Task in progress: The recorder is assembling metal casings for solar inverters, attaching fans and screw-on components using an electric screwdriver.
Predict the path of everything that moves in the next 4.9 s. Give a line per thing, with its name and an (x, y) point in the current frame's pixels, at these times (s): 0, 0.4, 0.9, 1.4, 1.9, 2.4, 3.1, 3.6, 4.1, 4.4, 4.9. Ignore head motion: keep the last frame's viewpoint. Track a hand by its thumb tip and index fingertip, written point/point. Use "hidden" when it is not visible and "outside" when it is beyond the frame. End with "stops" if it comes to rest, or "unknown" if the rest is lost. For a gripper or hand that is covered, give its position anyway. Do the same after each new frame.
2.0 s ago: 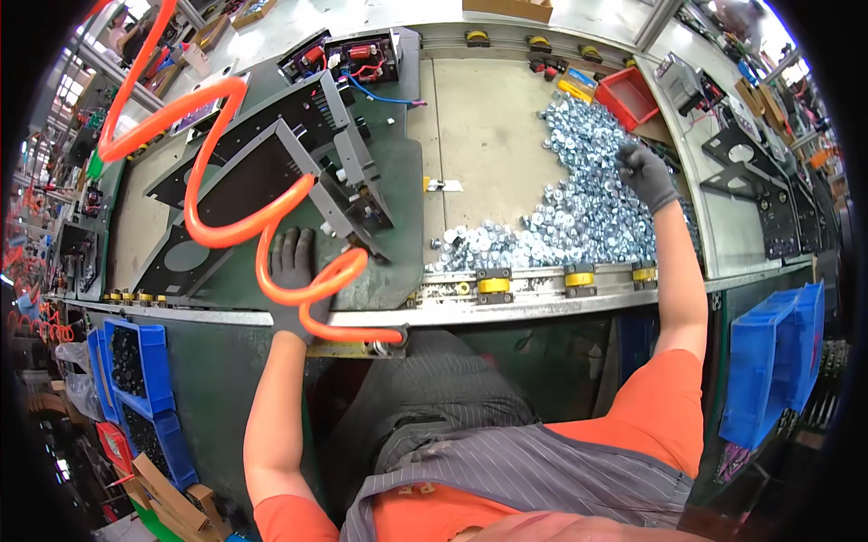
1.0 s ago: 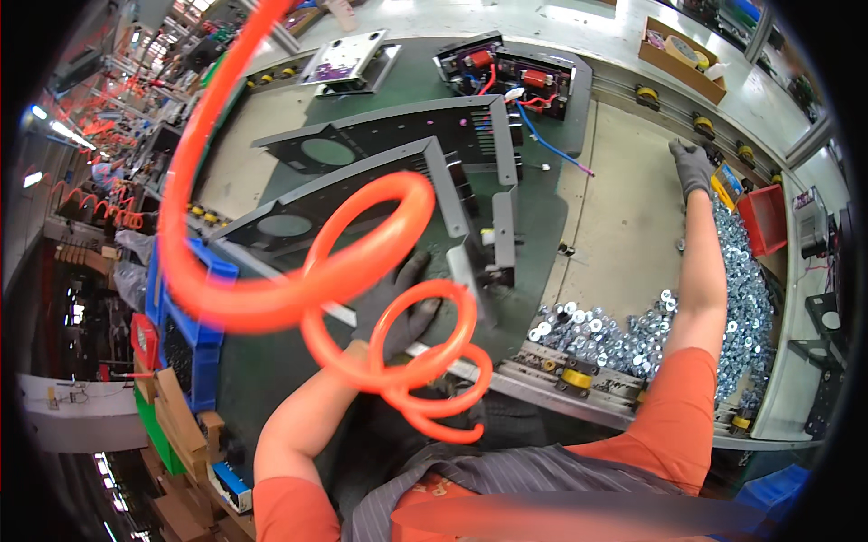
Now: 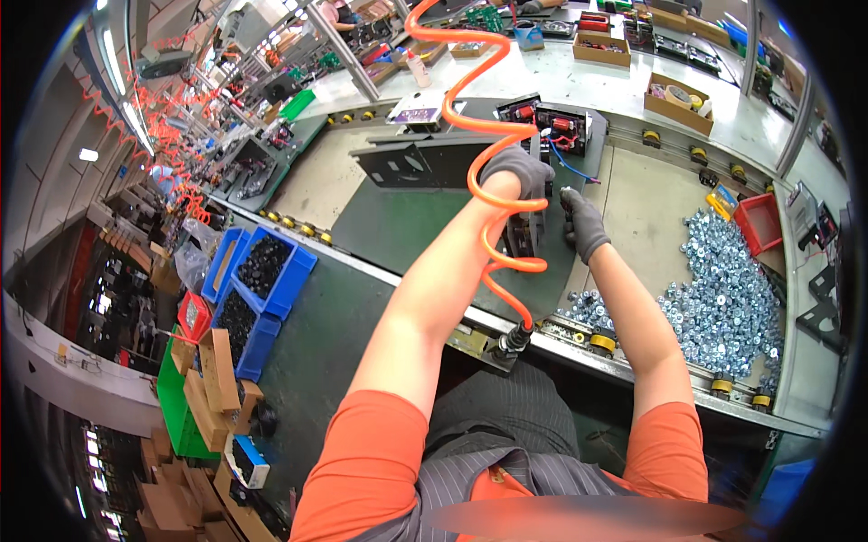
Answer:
gray metal casing: (468, 169) (377, 276) (319, 373) (343, 391) (346, 390) stops
gray metal casing: (468, 140) (409, 231) (348, 361) (368, 373) (378, 339) (370, 327) stops
shallow cardboard tray: (220, 371) (220, 371) (220, 371) (220, 371) (220, 371) (220, 371) (209, 346) (222, 315) (213, 337) stops
small red and black connectors: (568, 217) (538, 229) (495, 247) stops
left hand: (556, 175)/(516, 159) (407, 258)/(383, 231) (336, 417)/(314, 375) (401, 459)/(370, 440) (356, 434)/(358, 416) (405, 454)/(362, 423) (233, 374)/(225, 369) (237, 341)/(233, 336) (346, 416)/(338, 393) stops
right hand: (567, 190)/(562, 203) (522, 238)/(537, 223) (542, 203)/(538, 183) (455, 378)/(442, 368) (447, 321)/(436, 312) (420, 313)/(420, 304) (421, 335)/(412, 314) (416, 337)/(412, 317) (286, 283)/(285, 258) (299, 282)/(305, 247) (314, 277)/(301, 262)

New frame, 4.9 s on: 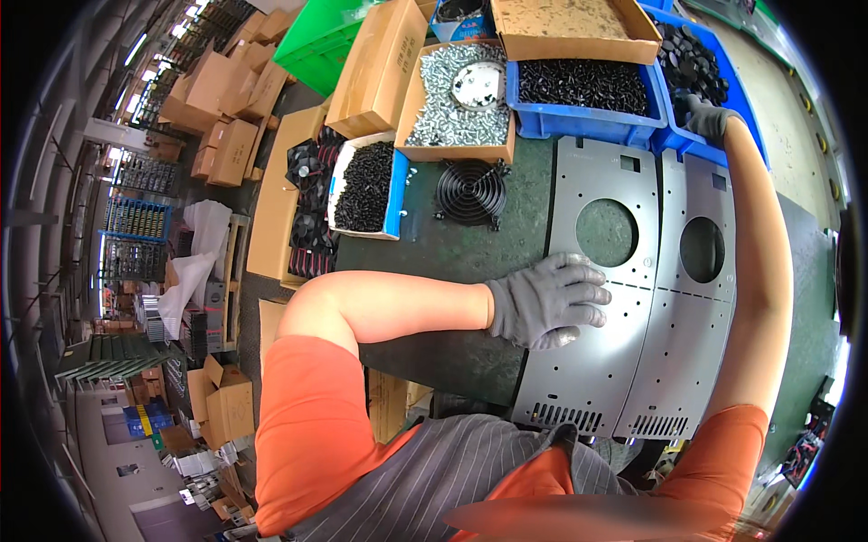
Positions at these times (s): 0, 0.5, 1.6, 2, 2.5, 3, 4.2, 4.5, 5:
power screwdriver with orange coiled hose: (679, 520) (679, 520) (679, 520) (679, 520) (679, 520) (679, 520) (677, 491) stops
handful of silver screws: hidden hidden hidden hidden hidden hidden hidden (421, 92) (432, 109)
left hand: (576, 334)/(603, 319) (573, 330)/(602, 313) (579, 328)/(615, 278) (626, 345)/(651, 299) (603, 321)/(611, 274) (457, 110)/(449, 101) (426, 70)/(436, 72) (415, 70)/(429, 69) (444, 90)/(460, 88)
right hand: (684, 133)/(682, 95) (676, 130)/(681, 89) (643, 333)/(638, 310) (630, 377)/(676, 325) (659, 385)/(690, 359) (622, 473)/(618, 473) (663, 465)/(688, 452) stops

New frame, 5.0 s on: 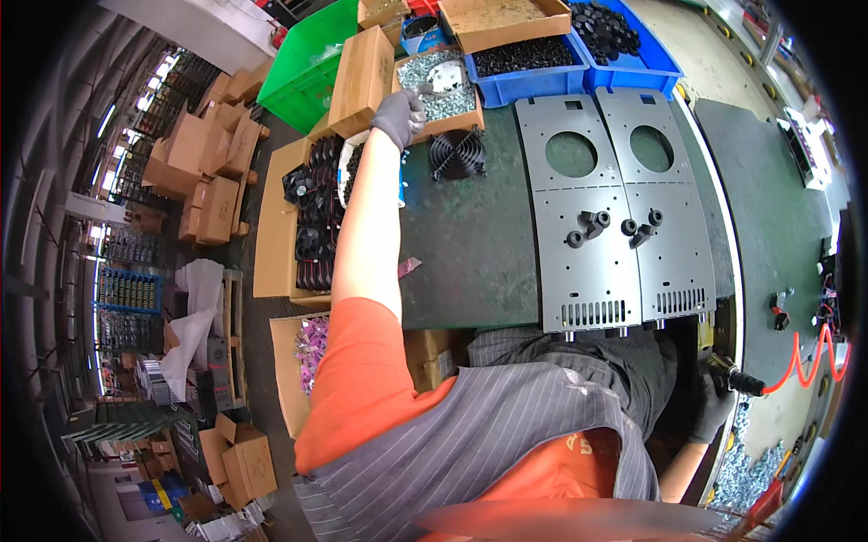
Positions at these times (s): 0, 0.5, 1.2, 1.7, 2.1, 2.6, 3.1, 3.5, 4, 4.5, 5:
power screwdriver with orange coiled hose: (732, 377) (773, 417) (751, 292) (747, 295) (746, 316) (704, 377) (768, 292) (732, 207) (609, 109) (563, 106) (550, 97)
handful of silver screws: (414, 108) (431, 156) (582, 294) (580, 299) (589, 303) (596, 316) hidden hidden hidden hidden hidden
black rubber foot: (593, 230) (593, 230) (593, 230) (593, 230) (593, 230) (593, 230) (592, 230) (575, 185) (550, 204) stops
left hand: (421, 91)/(433, 89) (425, 129)/(435, 124) (580, 273)/(596, 270) (592, 268)/(613, 263) (600, 266)/(619, 267) (605, 269)/(623, 278) (582, 235)/(596, 217) (579, 198)/(578, 177) (553, 211)/(549, 197) (556, 210)/(547, 197) (548, 200)/(549, 191)
right hand: (708, 374)/(725, 357) (747, 396)/(762, 380) (749, 299)/(767, 246) (745, 292)/(762, 251) (731, 314)/(764, 279) (676, 369)/(716, 359) (760, 281)/(785, 242) (708, 200)/(724, 155) (564, 127)/(578, 99) (532, 132)/(538, 117) (529, 143)/(535, 110)

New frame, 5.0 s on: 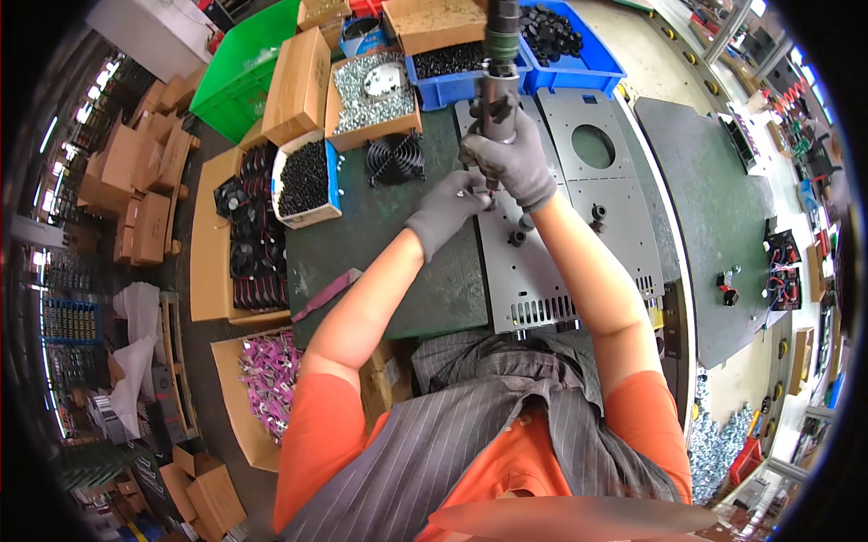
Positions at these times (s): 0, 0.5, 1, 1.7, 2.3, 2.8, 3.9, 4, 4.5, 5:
power screwdriver with orange coiled hose: (498, 95) (669, 170) (711, 268) (703, 199) (607, 110) (605, 110) (735, 251) (731, 226) (683, 135) (626, 111)
handful of silver screws: hidden (492, 252) (541, 287) hidden hidden (496, 217) (549, 268) hidden hidden hidden
black rubber foot: (545, 214) (545, 214) (545, 214) (540, 204) (554, 191) stops
black rubber foot: (572, 221) (572, 221) (572, 221) (572, 221) (572, 221) (572, 221) (572, 221) (570, 219) (574, 188) (578, 191)
left hand: (488, 198)/(488, 189) (501, 215)/(516, 228) (554, 232)/(545, 279) (543, 211)/(533, 198) (555, 201)/(548, 188) (512, 189)/(530, 187) (573, 244)/(587, 244) (573, 224)/(571, 206) (578, 193)/(572, 180) (566, 177)/(561, 163)
right hand: (471, 141)/(477, 108) (627, 186)/(627, 140) (677, 279)/(702, 219) (669, 204)/(668, 165) (567, 136)/(574, 117) (570, 135)/(570, 109) (713, 249)/(721, 209) (714, 221)/(717, 188) (637, 140)/(645, 122) (592, 133)/(596, 114)

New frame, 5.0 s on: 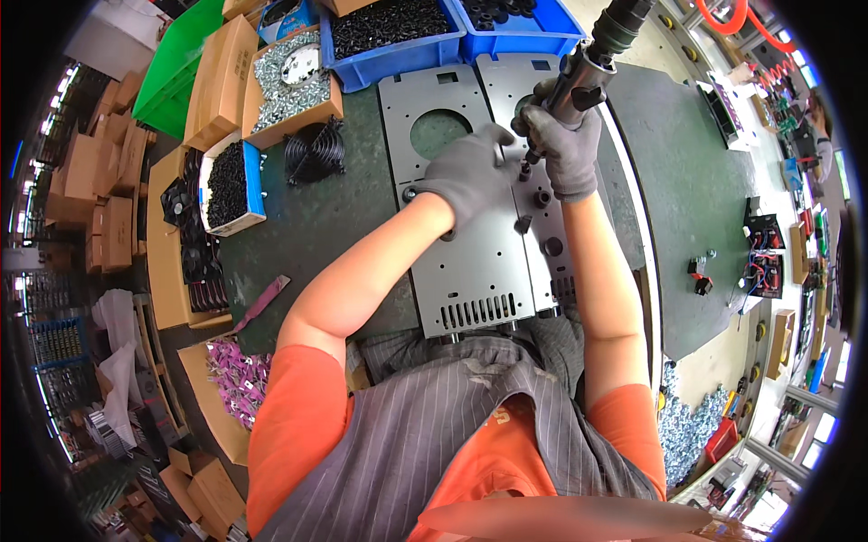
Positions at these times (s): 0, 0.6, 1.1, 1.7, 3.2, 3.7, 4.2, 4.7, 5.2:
power screwdriver with orange coiled hose: (580, 81) (689, 153) (717, 319) (733, 255) (648, 92) (717, 288) (708, 331) (712, 332) (727, 315)
handful of silver screws: hidden (461, 241) (510, 279) hidden (499, 199) (503, 274) hidden hidden hidden
black rubber foot: (541, 198) (541, 198) (541, 198) (541, 196) (590, 164) stops
black rubber foot: (552, 247) (552, 247) (552, 247) (552, 247) (552, 247) (552, 247) (552, 247) (567, 253) (581, 259)
left hand: (509, 159)/(504, 142) (477, 202)/(499, 197) (526, 240)/(553, 255) (537, 198)/(534, 176) (528, 168)/(541, 168) (522, 229)/(527, 268) (543, 245)/(549, 291) (555, 263)/(551, 279) (580, 254)/(574, 240)
right hand: (536, 110)/(543, 86) (615, 159)/(633, 104) (666, 324)/(701, 248) (706, 248)/(714, 207) (615, 104)/(624, 84) (669, 296)/(700, 217) (672, 336)/(717, 264) (687, 352)/(710, 289) (714, 316)/(729, 270)

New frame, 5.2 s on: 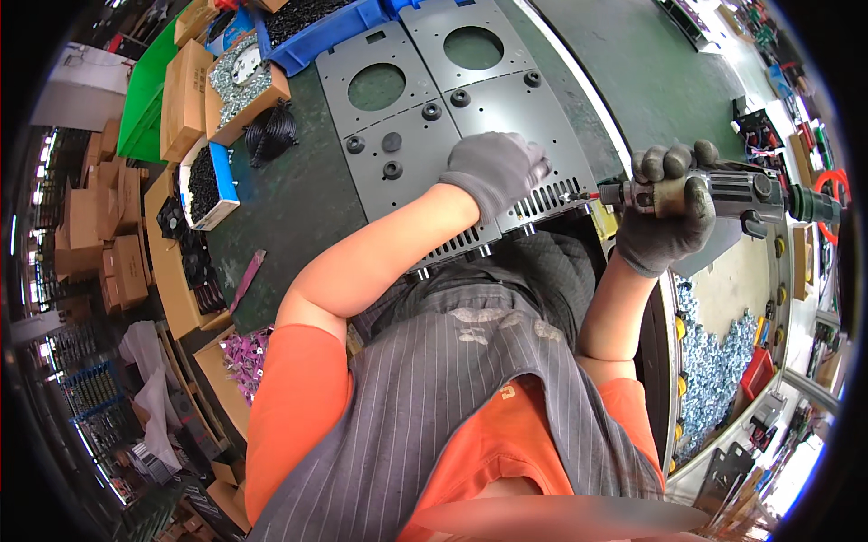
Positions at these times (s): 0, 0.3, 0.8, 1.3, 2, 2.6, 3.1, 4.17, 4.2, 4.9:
power screwdriver with orange coiled hose: (719, 194) (738, 195) (691, 135) (673, 118) (693, 166) (696, 185) (701, 186) (583, 122) (582, 121) (648, 166)
handful of silver screws: hidden hidden hidden (486, 183) (478, 215) hidden hidden (429, 190) (427, 189) (441, 210)
black rubber foot: (542, 172) (552, 174) (589, 188) (583, 186) (583, 186) (583, 186) (583, 186) hidden hidden hidden
black rubber foot: (465, 146) (465, 146) (465, 146) (465, 146) (465, 146) (482, 166) (495, 181) (504, 212) stops
left hand: (543, 170)/(537, 159) (558, 182)/(555, 162) (589, 193)/(582, 181) (509, 154)/(530, 148) (497, 182)/(519, 177) (488, 164)/(489, 145) (506, 187)/(499, 157) (442, 154)/(465, 149) (438, 154)/(465, 149) (447, 173)/(470, 172)
right hand: (701, 196)/(705, 142) (707, 185)/(718, 150) (622, 148)/(642, 115) (612, 145)/(620, 105) (665, 177)/(661, 92) (674, 193)/(680, 118) (659, 194)/(667, 135) (508, 190)/(513, 125) (508, 187)/(514, 121) (599, 194)/(605, 86)

